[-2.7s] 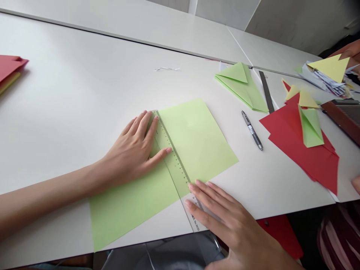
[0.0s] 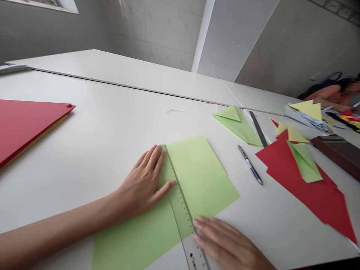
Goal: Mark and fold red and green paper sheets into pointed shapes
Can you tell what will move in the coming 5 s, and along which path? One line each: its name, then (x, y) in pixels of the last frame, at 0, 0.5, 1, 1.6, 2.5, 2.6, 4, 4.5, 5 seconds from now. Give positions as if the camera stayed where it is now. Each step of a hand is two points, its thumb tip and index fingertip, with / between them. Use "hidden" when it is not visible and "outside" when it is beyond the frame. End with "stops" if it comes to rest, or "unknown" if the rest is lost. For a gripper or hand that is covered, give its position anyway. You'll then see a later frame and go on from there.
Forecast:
clear plastic ruler: (180, 206) (185, 213) (186, 206) (185, 205) (182, 208) (181, 209) hidden (181, 208) (180, 207)
left hand: (176, 184)/(167, 151) (179, 182)/(170, 150) (185, 184)/(173, 151) (184, 182)/(173, 151) (178, 182)/(167, 151) (176, 184)/(166, 152) unknown
right hand: outside/(197, 235) (220, 141)/(217, 140) (212, 143)/(210, 137) (211, 146)/(208, 139) (203, 138)/(203, 134) (200, 136)/(199, 139) (191, 179)/(177, 175) stops

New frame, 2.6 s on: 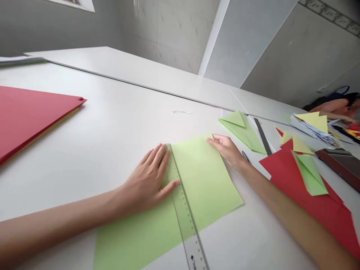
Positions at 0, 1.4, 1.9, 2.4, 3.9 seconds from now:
right hand: (205, 138)/(204, 141) (194, 180)/(180, 174) (196, 180)/(181, 174) (195, 181)/(180, 175) (200, 187)/(189, 184)

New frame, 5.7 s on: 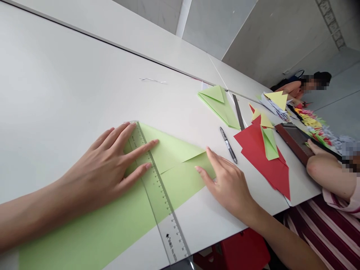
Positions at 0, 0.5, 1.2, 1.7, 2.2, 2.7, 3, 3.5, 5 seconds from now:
left hand: (149, 166)/(161, 142) (150, 166)/(160, 143) (150, 168)/(154, 137) (149, 169)/(141, 133) (148, 171)/(139, 135) (149, 171)/(139, 135) (149, 170)/(141, 134) (149, 171)/(140, 133) (151, 170)/(159, 147)
right hand: (199, 168)/(205, 147) (189, 170)/(182, 147) (179, 181)/(169, 158) (181, 167)/(163, 153) (181, 164)/(158, 157) (179, 166)/(156, 162) (179, 166)/(156, 163) (179, 168)/(158, 163) (179, 169)/(162, 165)

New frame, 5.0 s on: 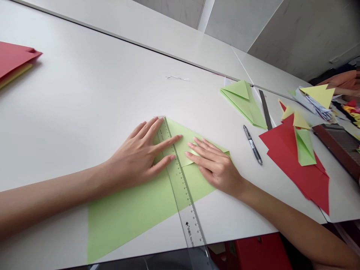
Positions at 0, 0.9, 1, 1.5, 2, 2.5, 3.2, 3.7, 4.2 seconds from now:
right hand: (200, 161)/(184, 155) (193, 169)/(190, 149) (195, 171)/(196, 148) (180, 161)/(190, 134) (190, 166)/(205, 141) (214, 171)/(226, 149) (223, 169)/(230, 147) (213, 173)/(204, 160) (194, 192)/(188, 164)

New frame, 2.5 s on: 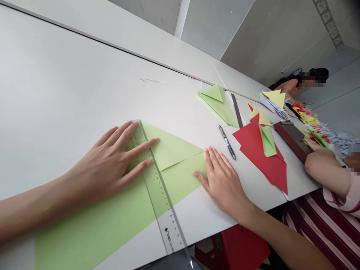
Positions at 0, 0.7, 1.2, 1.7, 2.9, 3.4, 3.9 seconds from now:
right hand: (193, 174)/(205, 150) (202, 170)/(207, 148) (192, 176)/(183, 164) (174, 198)/(167, 170) (169, 167)/(160, 163) (168, 171)/(161, 168) (168, 171)/(162, 170)

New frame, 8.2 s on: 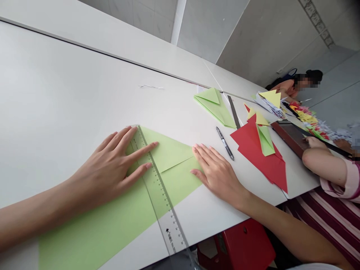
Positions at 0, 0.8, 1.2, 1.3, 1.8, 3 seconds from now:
left hand: (148, 165)/(159, 143) (148, 166)/(159, 144) (149, 165)/(160, 143) (150, 166)/(159, 143) (147, 163)/(154, 135) (151, 169)/(139, 135)
right hand: (190, 171)/(192, 149) (205, 165)/(202, 150) (205, 169)/(195, 157) (203, 169)/(193, 156) (206, 152)/(198, 144) (181, 136)/(173, 129)

